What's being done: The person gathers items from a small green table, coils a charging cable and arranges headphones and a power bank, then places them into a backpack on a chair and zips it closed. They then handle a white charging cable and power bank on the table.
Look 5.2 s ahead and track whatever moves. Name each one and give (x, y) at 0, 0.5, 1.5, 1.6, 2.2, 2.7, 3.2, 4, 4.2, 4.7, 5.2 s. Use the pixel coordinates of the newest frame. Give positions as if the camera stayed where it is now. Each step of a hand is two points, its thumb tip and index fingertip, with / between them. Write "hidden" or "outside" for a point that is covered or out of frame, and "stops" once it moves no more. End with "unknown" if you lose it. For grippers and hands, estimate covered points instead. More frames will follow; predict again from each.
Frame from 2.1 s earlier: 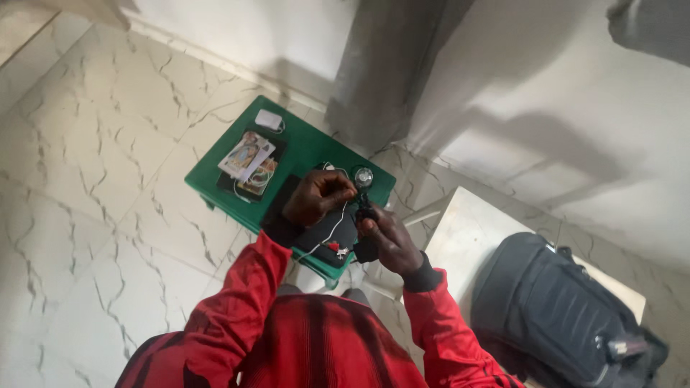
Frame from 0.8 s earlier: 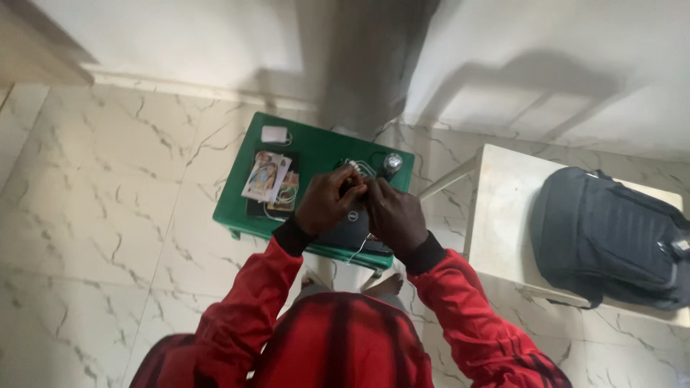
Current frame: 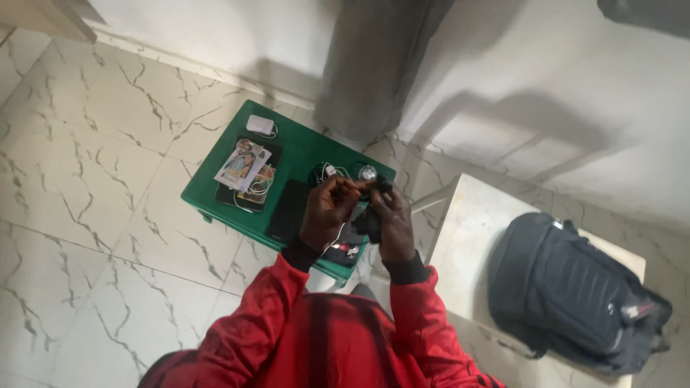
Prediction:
black charger with cable: (373, 207) (376, 192) (338, 181) (340, 184) (328, 204) (343, 193) (337, 207) (332, 218) (335, 214) (337, 225) (329, 223)
left hand: (358, 191)/(358, 188) (364, 183)/(365, 188) (322, 170)/(324, 180) (329, 176)/(331, 187) (314, 205)/(317, 201) (331, 203)/(337, 202) (337, 225)/(340, 210) (332, 226)/(331, 232) (333, 225)/(331, 230) (329, 233)/(327, 240) (328, 232)/(329, 227)
right hand: (375, 194)/(371, 181) (377, 191)/(368, 176) (333, 213)/(356, 193) (348, 215)/(372, 186) (328, 213)/(327, 203) (351, 191)/(339, 177) (331, 219)/(335, 180) (338, 214)/(336, 205) (346, 214)/(339, 199) (354, 219)/(350, 213) (333, 237)/(331, 209)

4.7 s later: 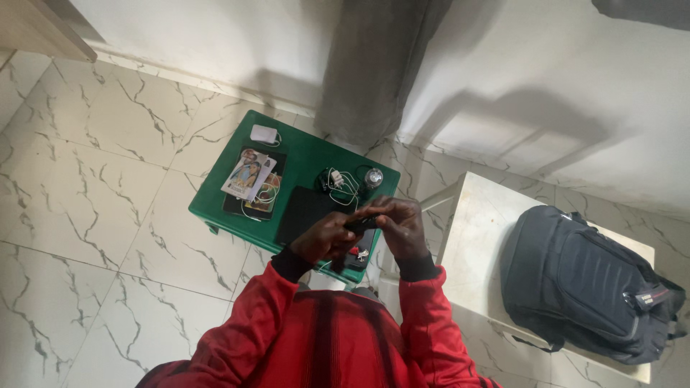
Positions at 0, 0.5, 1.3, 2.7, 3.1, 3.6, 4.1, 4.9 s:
black charger with cable: (359, 226) (349, 226) (351, 236) (348, 215) (350, 235) (345, 229) (346, 211) (345, 212)
left hand: (350, 235)/(348, 242) (348, 235)/(348, 230) (351, 226)/(352, 231) (345, 230)/(354, 225) (352, 218)/(369, 209) (356, 220)/(362, 230) (344, 216)/(349, 225) (349, 231)/(348, 221)
right hand: (377, 219)/(372, 214) (354, 240)/(351, 212) (367, 217)/(360, 217) (346, 218)/(344, 195) (361, 213)/(353, 206) (360, 209)/(351, 200) (352, 217)/(351, 189) (354, 222)/(359, 207)

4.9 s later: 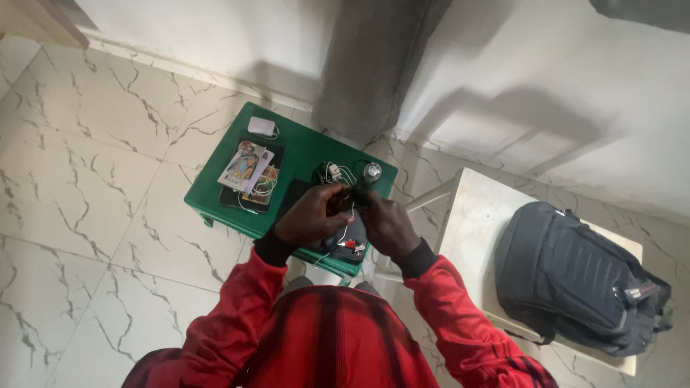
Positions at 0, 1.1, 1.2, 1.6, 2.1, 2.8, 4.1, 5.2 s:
black charger with cable: (349, 199) (364, 196) (365, 199) (368, 204) (371, 208) (368, 212) (477, 206) (351, 226)
left hand: (353, 218)/(352, 208) (375, 209)/(368, 185) (375, 210)/(368, 186) (364, 226)/(357, 201) (366, 233)/(358, 202) (369, 239)/(375, 211) (463, 226)/(460, 198) (337, 238)/(347, 224)
right hand: (358, 209)/(363, 195) (365, 222)/(368, 221) (376, 212)/(374, 210) (383, 205)/(374, 201) (361, 218)/(370, 199) (380, 221)/(365, 220) (463, 224)/(480, 190) (349, 233)/(367, 240)

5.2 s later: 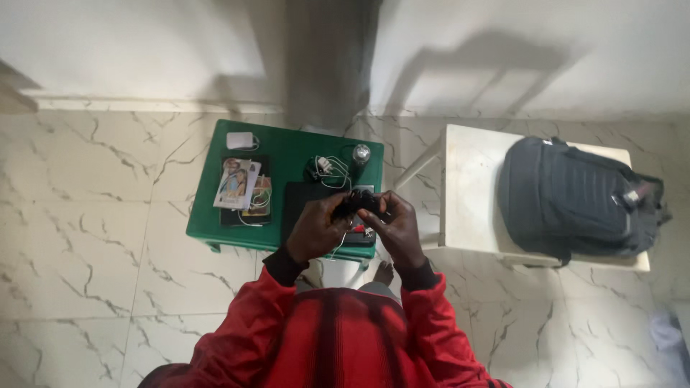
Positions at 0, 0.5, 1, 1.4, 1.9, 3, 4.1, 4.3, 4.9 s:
black charger with cable: (361, 204) (392, 190) (438, 155) (434, 139) (398, 145) (412, 150) (378, 191) (376, 200) (383, 151)
left hand: (352, 218)/(357, 203) (375, 205)/(365, 203) (411, 178)/(400, 182) (423, 159)/(420, 171) (392, 141)/(390, 138) (403, 177)/(412, 160) (378, 201)/(371, 191) (374, 205)/(368, 197) (394, 153)/(379, 140)
right hand: (361, 211)/(379, 212) (401, 201)/(410, 200) (458, 163)/(460, 158) (452, 146)/(451, 141) (404, 160)/(416, 141) (421, 158)/(413, 141) (376, 208)/(368, 201) (375, 210)/(368, 208) (405, 165)/(396, 170)

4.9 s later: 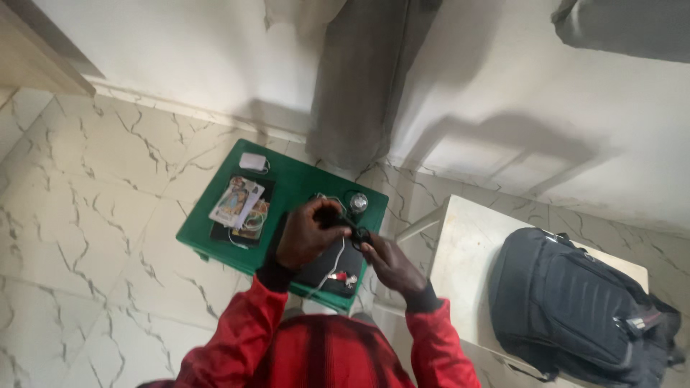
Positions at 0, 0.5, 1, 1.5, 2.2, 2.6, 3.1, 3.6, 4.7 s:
black charger with cable: (343, 224) (341, 225) (315, 233) (309, 255) (379, 254) (398, 263) (387, 312) outside outside
left hand: (348, 231)/(339, 213) (342, 226)/(334, 204) (282, 241)/(293, 220) (286, 243)/(293, 246) (362, 278)/(361, 258) (402, 294)/(394, 256) (409, 343)/(397, 309) outside outside
right hand: (363, 243)/(356, 244) (354, 247)/(353, 233) (332, 254)/(333, 252) (321, 266)/(317, 262) (370, 264)/(367, 242) (402, 271)/(383, 245) (389, 320)/(376, 284) outside/(351, 372) outside

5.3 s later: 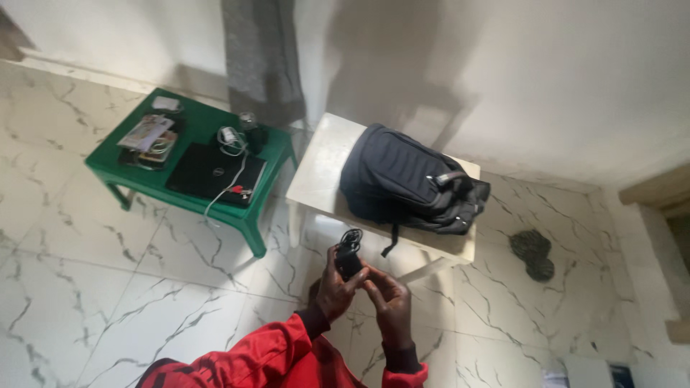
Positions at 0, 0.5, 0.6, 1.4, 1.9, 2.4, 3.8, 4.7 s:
black charger with cable: (348, 258) (399, 213) (410, 195) (476, 174) (488, 168) (455, 167) (394, 144) (396, 146)
dark grey backpack: (410, 181) (410, 181) (410, 181) (410, 181) (410, 181) (410, 181) (403, 178) (395, 179)
left hand: (364, 269)/(352, 250) (414, 219)/(406, 211) (426, 204)/(418, 197) (489, 177)/(484, 176) (509, 171)/(499, 167) (464, 172)/(455, 169) (399, 152)/(396, 145) (400, 157)/(388, 143)
right hand: (367, 283)/(366, 265) (424, 239)/(422, 232) (435, 229)/(433, 223) (484, 190)/(481, 193) (494, 181)/(491, 184) (468, 170)/(459, 164) (413, 115)/(417, 108) (416, 106)/(424, 115)

